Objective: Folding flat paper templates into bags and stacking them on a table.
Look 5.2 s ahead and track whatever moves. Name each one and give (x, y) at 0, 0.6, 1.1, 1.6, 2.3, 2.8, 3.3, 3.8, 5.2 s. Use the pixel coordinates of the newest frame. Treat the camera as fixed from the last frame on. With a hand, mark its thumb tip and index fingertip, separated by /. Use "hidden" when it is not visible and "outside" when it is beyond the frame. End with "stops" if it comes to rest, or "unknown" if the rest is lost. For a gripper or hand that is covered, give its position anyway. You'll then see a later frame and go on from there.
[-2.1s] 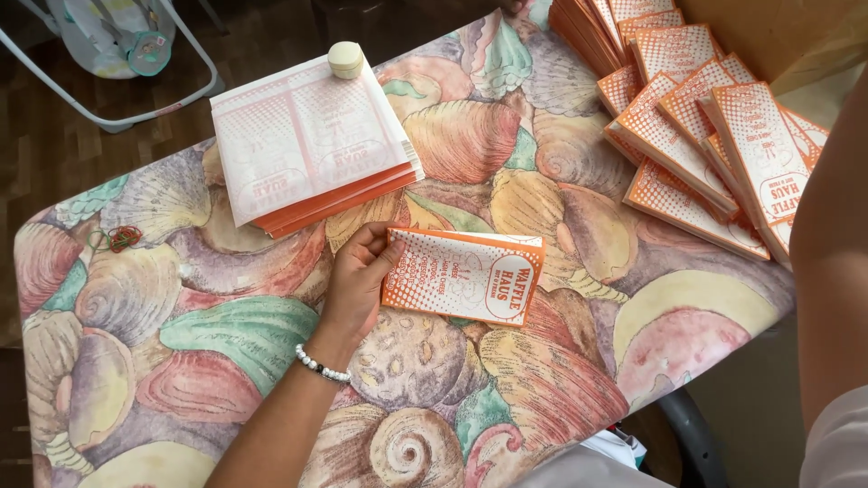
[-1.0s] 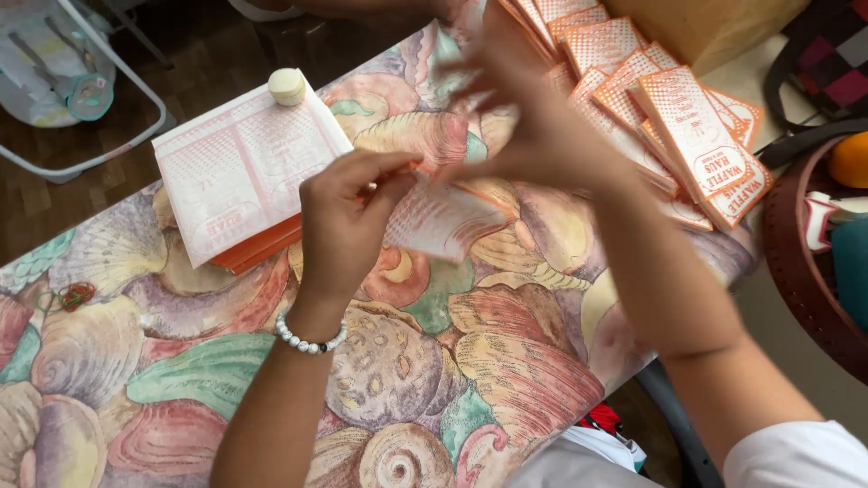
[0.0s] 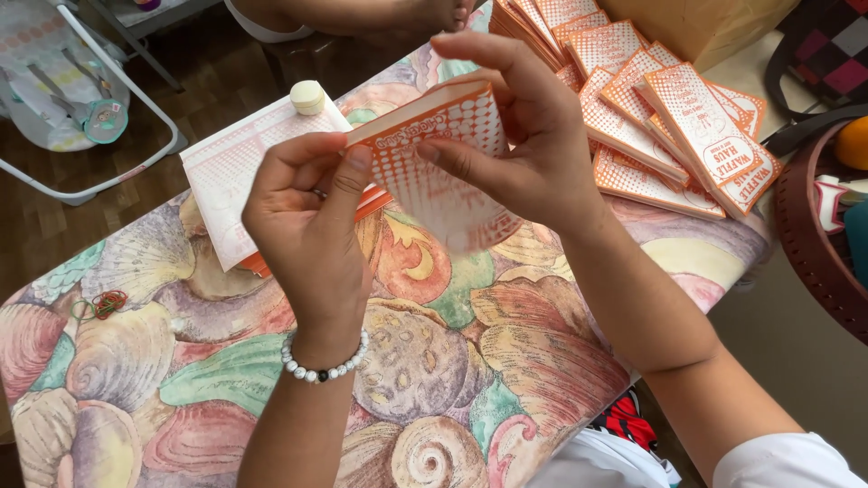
orange and white folded Waffle Haus paper bag: (448, 169) (439, 190) (429, 189) (425, 187) (418, 195) (394, 228) (388, 239) (355, 249) (476, 234)
left hand: (364, 149)/(340, 144) (378, 165)/(369, 140) (379, 172)/(356, 143) (377, 170)/(368, 156) (333, 157)/(327, 155) (314, 161)/(314, 159) (308, 161)/(302, 159) (305, 163)/(295, 170) (378, 188)/(379, 187)
right hand: (422, 151)/(446, 48) (428, 150)/(449, 122) (429, 158)/(442, 130) (430, 156)/(443, 128) (441, 141)/(449, 100) (436, 143)/(435, 142) (429, 150)/(443, 144) (430, 237)/(429, 191) (467, 121)/(467, 107)

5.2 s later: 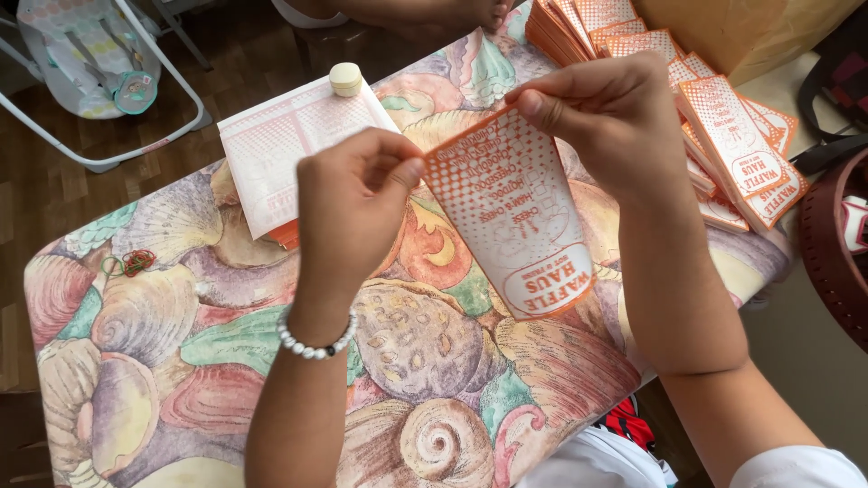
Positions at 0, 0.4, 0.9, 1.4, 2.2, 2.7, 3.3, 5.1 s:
orange and white folded Waffle Haus paper bag: (513, 214) (527, 225) (520, 241) (535, 272) stops
left hand: (424, 162)/(425, 160) (460, 195)/(444, 162) (452, 252)/(442, 222) (474, 283)/(478, 268) (496, 322)/(490, 289) (493, 317)/(501, 266) stops
right hand: (516, 103)/(516, 91) (513, 171)/(520, 140) (467, 275)/(476, 275) (498, 323)/(505, 326) (569, 300)/(557, 302) (593, 299)/(577, 299) (508, 267)/(507, 262) unknown

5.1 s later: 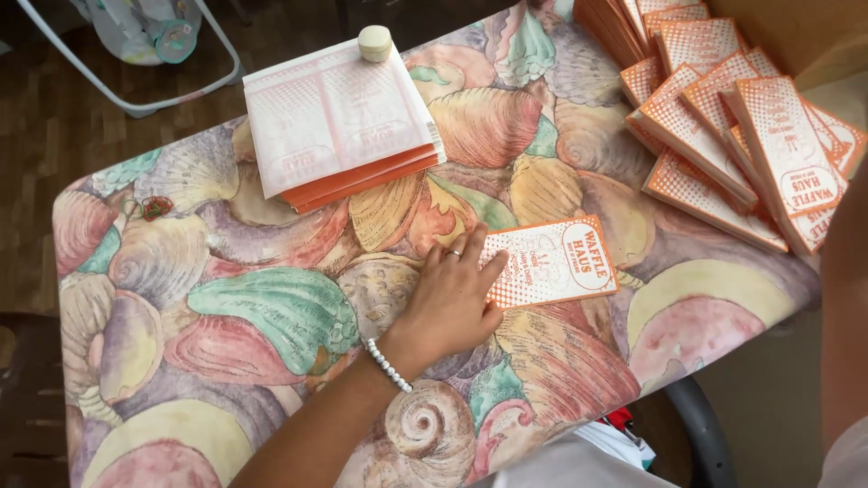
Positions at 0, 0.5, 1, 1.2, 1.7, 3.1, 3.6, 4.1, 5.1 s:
orange and white folded Waffle Haus paper bag: (547, 263) (541, 263) (534, 263) (551, 246) (494, 227) (776, 193) stops
white paper bag template with orange print: (336, 115) (336, 115) (336, 115) (336, 115) (336, 115) (337, 119) (316, 68) (325, 125) (301, 124)
left hand: (490, 306)/(502, 255) (495, 300)/(502, 251) (493, 259)/(487, 247) (519, 228)/(516, 220) (461, 212)/(463, 206) (326, 177)/(290, 140) (312, 183)/(250, 147) (300, 170)/(289, 168) (286, 161)/(242, 148)

